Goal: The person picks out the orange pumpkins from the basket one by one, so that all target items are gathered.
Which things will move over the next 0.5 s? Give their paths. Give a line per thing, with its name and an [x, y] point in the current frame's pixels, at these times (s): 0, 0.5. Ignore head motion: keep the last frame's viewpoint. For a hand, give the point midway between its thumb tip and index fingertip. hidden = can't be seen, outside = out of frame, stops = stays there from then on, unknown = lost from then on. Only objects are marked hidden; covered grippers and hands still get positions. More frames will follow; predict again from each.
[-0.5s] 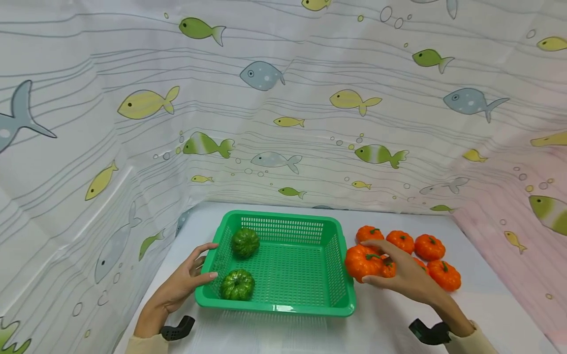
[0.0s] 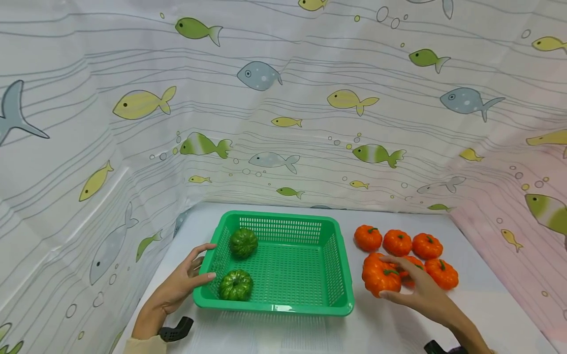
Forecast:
small orange pumpkin: [382, 277] [393, 297]
right hand: [377, 276] [386, 294]

